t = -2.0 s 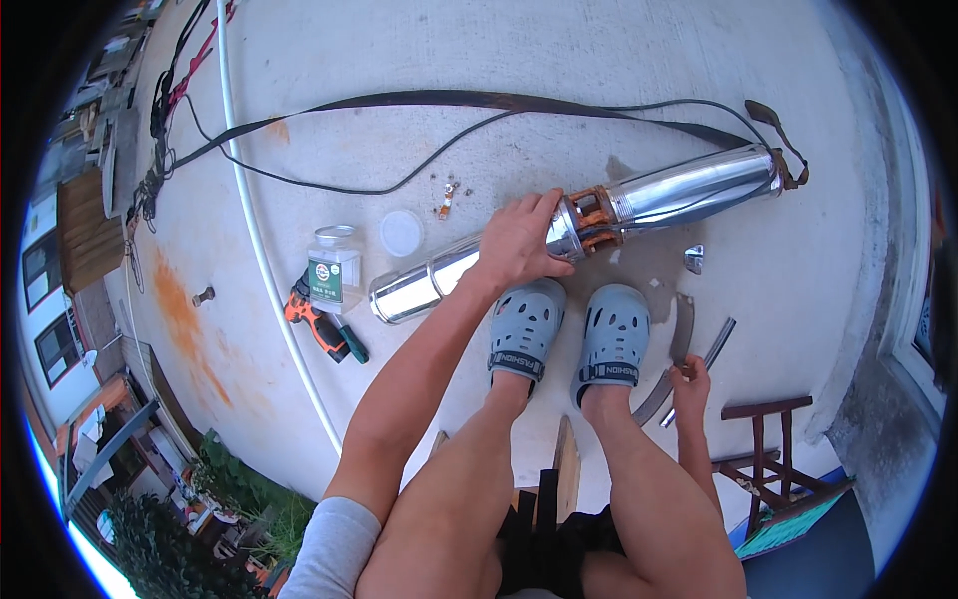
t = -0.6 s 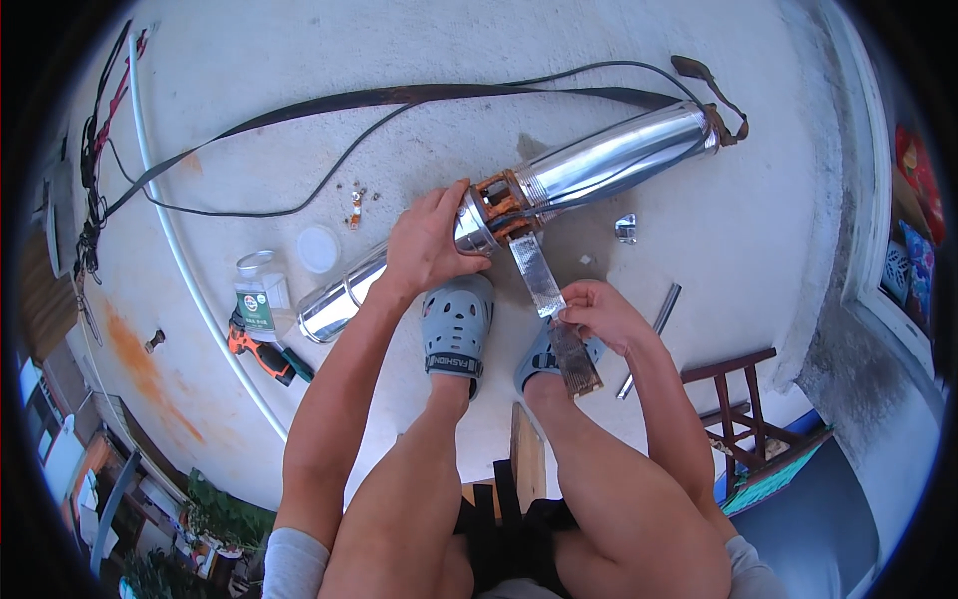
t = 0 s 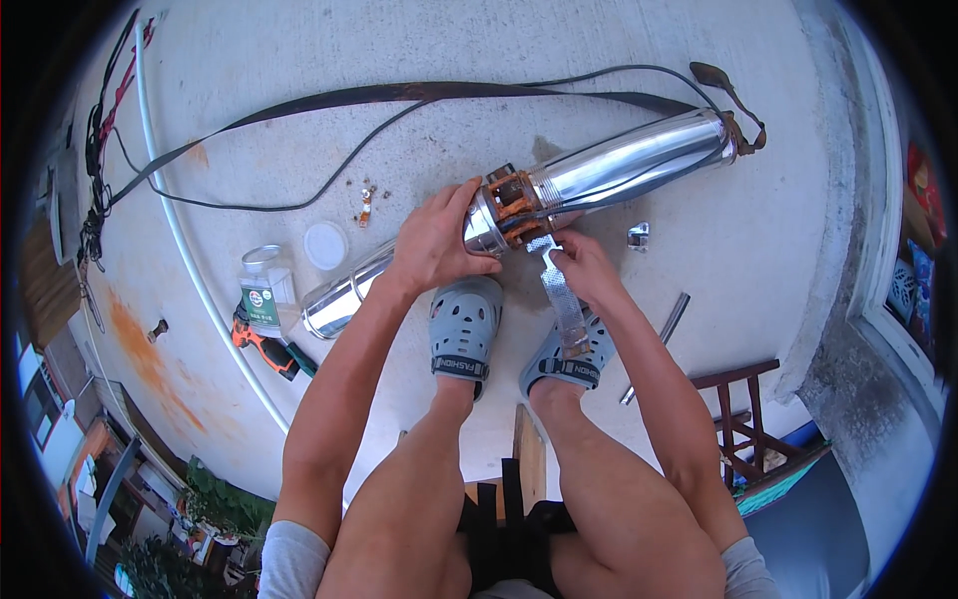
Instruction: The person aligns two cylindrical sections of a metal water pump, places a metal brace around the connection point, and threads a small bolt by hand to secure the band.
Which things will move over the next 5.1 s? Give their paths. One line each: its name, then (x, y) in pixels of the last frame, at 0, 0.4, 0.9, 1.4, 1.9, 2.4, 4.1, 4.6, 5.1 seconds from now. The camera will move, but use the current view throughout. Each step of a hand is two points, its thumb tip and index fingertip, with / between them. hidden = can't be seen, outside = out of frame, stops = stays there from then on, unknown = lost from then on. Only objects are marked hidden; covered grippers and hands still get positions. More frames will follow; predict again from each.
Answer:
perforated metal band: (551, 270) (538, 258) (536, 257) (533, 253) (532, 251) (533, 251) (516, 217) (522, 229) (531, 244)
left hand: (492, 265)/(474, 178) (475, 170)/(467, 148) (483, 174)/(483, 165) (472, 160)/(474, 159) (469, 156)/(472, 152) (474, 164)/(476, 160) (504, 246)/(504, 199) (503, 249)/(501, 197) (492, 210)/(491, 181)
right hand: (548, 256)/(542, 240) (541, 248)/(537, 239) (555, 267)/(554, 253) (550, 295)/(548, 271) (542, 282)/(538, 260) (543, 280)/(538, 259) (523, 235)/(542, 232) (528, 246)/(542, 233) (537, 270)/(550, 250)

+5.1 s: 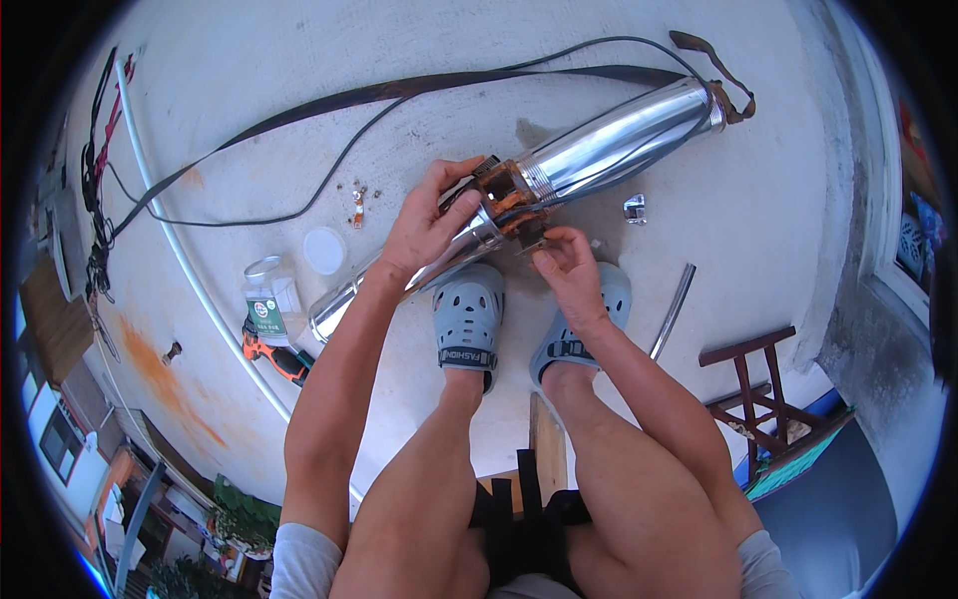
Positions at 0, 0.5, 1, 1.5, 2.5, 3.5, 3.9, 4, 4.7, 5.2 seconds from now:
stainless steel cylindrical water pump: (509, 196) (509, 196) (509, 196) (509, 196) (503, 203) (512, 220) (514, 216) (514, 215) (509, 218) (510, 205)
perforated metal band: (525, 228) (527, 230) (526, 230) (525, 231) (527, 234) (497, 173) (501, 171) (498, 170) (490, 174) (490, 164)
left hand: (481, 197)/(478, 169) (465, 180)/(472, 158) (464, 181)/(469, 154) (467, 183)/(467, 146) (487, 249)/(469, 197) (486, 260)/(470, 204) (488, 260)/(469, 198) (484, 264)/(471, 196) (481, 269)/(469, 192) (495, 256)/(474, 186)
right hand: (535, 254)/(546, 233) (532, 262)/(544, 237) (537, 262)/(544, 234) (535, 264)/(544, 236) (535, 268)/(543, 238) (531, 253)/(537, 250) (529, 248)/(545, 240) (532, 246)/(549, 236) (520, 237)/(527, 229) (512, 247)/(528, 222)

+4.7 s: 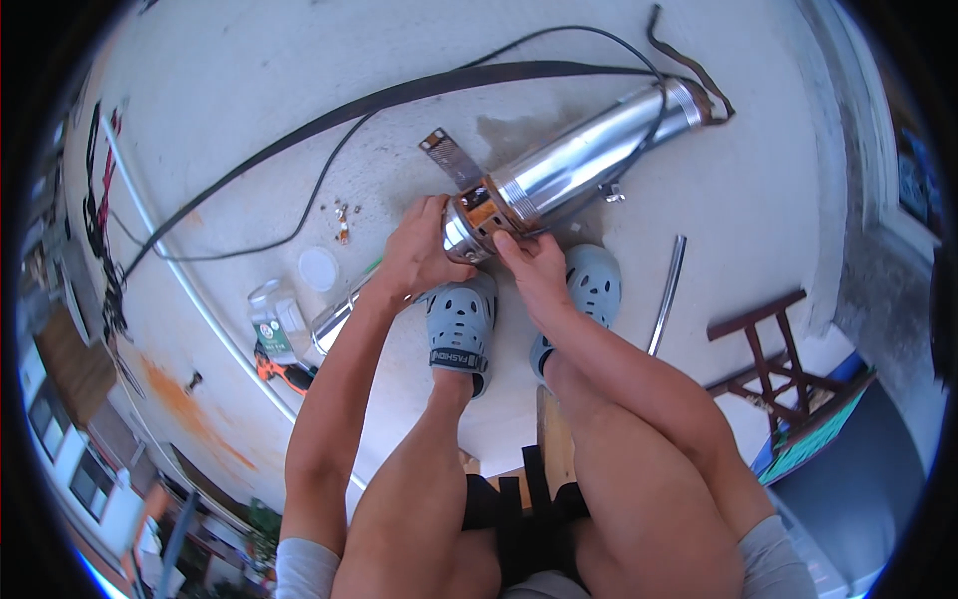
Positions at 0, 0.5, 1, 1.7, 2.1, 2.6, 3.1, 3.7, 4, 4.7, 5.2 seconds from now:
stainless steel cylindrical water pump: (489, 214) (489, 201) (485, 205) (487, 207) (490, 206) (493, 205) (494, 209) (494, 209) (494, 209) (485, 212) (465, 189)
perforated metal band: (465, 174) (463, 164) (467, 166) (531, 280) (541, 283) (743, 287) (525, 234) (468, 200) (487, 191) (544, 166) (472, 148)
left hand: (469, 267)/(448, 195) (480, 252)/(453, 188) (479, 256)/(454, 182) (475, 258)/(458, 184) (475, 256)/(459, 184) (479, 263)/(461, 180) (476, 227)/(451, 170) (476, 208)/(448, 151) (481, 203)/(472, 148) (465, 268)/(439, 195) (444, 250)/(429, 171)
right hand: (501, 231)/(511, 222) (494, 242)/(512, 215) (518, 285)/(515, 253) (561, 323)/(547, 311) (573, 324)/(563, 311) (720, 300)/(710, 298) (610, 256)/(599, 252) (554, 272)/(551, 272) (520, 250)/(534, 235) (555, 233)/(546, 233) (510, 206)/(509, 206)

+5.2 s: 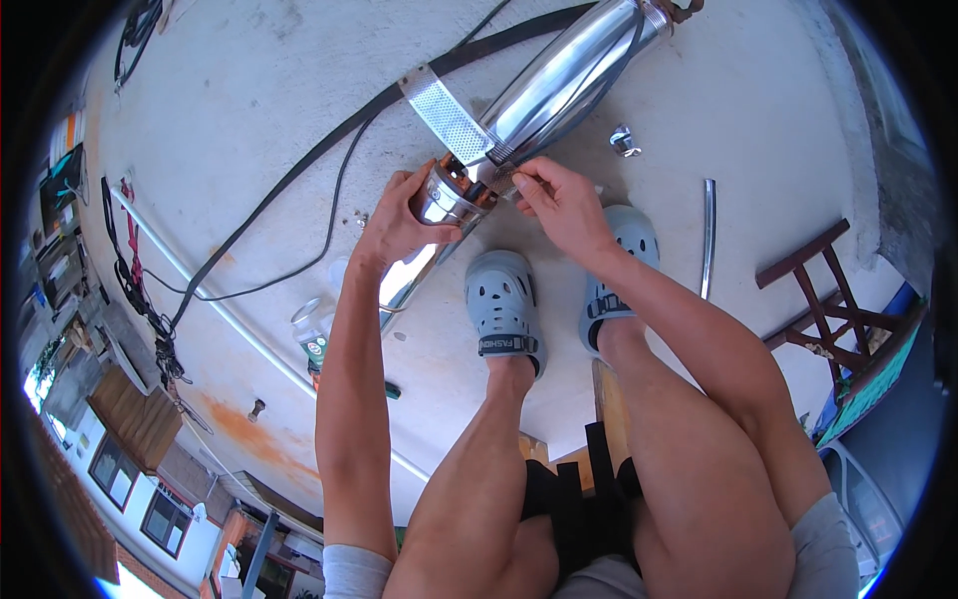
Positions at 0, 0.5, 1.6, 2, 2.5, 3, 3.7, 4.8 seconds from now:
perforated metal band: (464, 135) (443, 142) (450, 140) (451, 145) (453, 144) (453, 142) (457, 142) (454, 156)
left hand: (463, 241)/(434, 167) (442, 215)/(422, 160) (455, 146)/(400, 110) (444, 141)/(432, 118) (444, 142)/(430, 121) (447, 141)/(416, 139) (447, 134)/(447, 169) (449, 154)/(440, 180)
right hand: (517, 183)/(517, 183) (499, 174)/(503, 174) (494, 164)/(506, 169) (488, 164)/(506, 169) (491, 165)/(510, 172) (500, 169)/(522, 187) (490, 164)/(519, 179) (497, 184)/(509, 146)

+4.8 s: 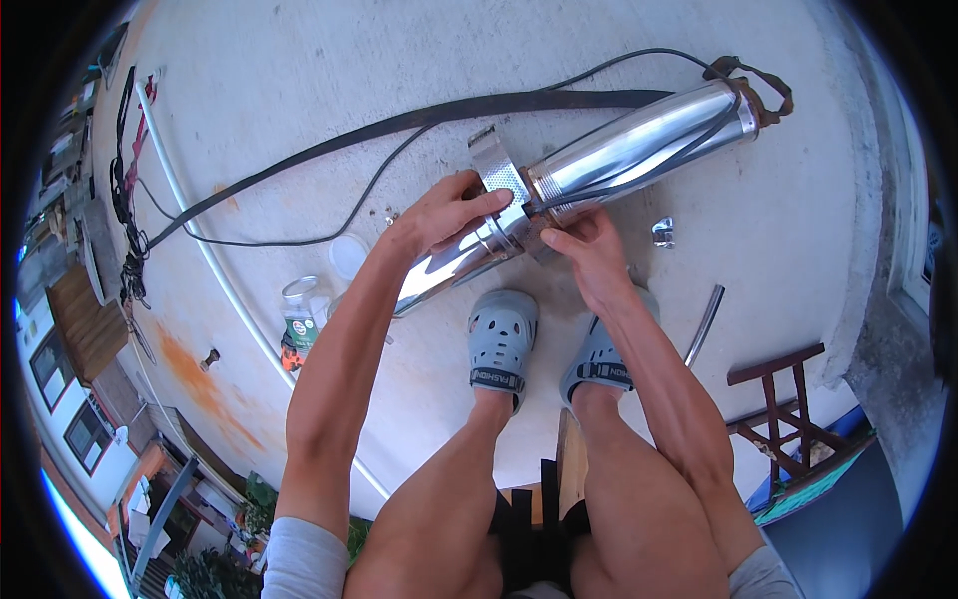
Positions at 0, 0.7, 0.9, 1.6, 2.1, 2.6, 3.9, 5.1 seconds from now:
stainless steel cylindrical water pump: (521, 202) (504, 219) (518, 222) (518, 234) (551, 239) (556, 234) (539, 211) (545, 247)
perforated metal band: (512, 192) (493, 207) (504, 210) (494, 217) (532, 227) (539, 242) (527, 216) (557, 241)
left hand: (514, 194)/(485, 207) (479, 198)/(486, 220) (495, 202)/(494, 230) (506, 238)/(501, 222) (555, 269)/(507, 224) (554, 275)/(504, 210) (550, 258)/(523, 201) (546, 252)/(534, 201)
right hand: (544, 235)/(563, 200) (533, 258)/(568, 216) (543, 260)/(579, 222) (562, 259)/(567, 223) (646, 225)/(605, 201) (643, 200)/(602, 176) (611, 192)/(586, 185) (583, 268)/(583, 261)

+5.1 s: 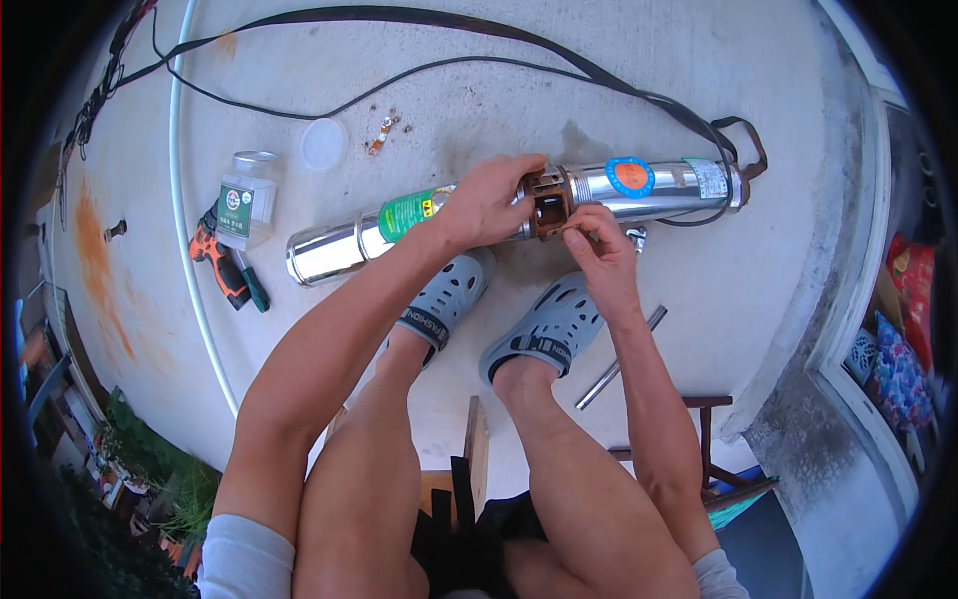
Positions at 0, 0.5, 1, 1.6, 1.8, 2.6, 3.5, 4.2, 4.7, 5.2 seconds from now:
left hand: (532, 210)/(540, 160) (530, 187)/(542, 172) (530, 198)/(545, 177) (529, 207)/(547, 184) (534, 226)/(547, 189) (536, 230)/(545, 187) (543, 229)/(543, 177) (531, 213)/(543, 181) (534, 216)/(546, 180) (550, 235)/(547, 178)
right hand: (564, 235)/(566, 229) (560, 216)/(567, 209) (557, 217)/(566, 213) (557, 213)/(569, 207) (560, 212)/(576, 198) (552, 231)/(559, 202) (555, 229)/(573, 190) (554, 246)/(566, 248) (550, 225)/(553, 217) (583, 228)/(556, 215)

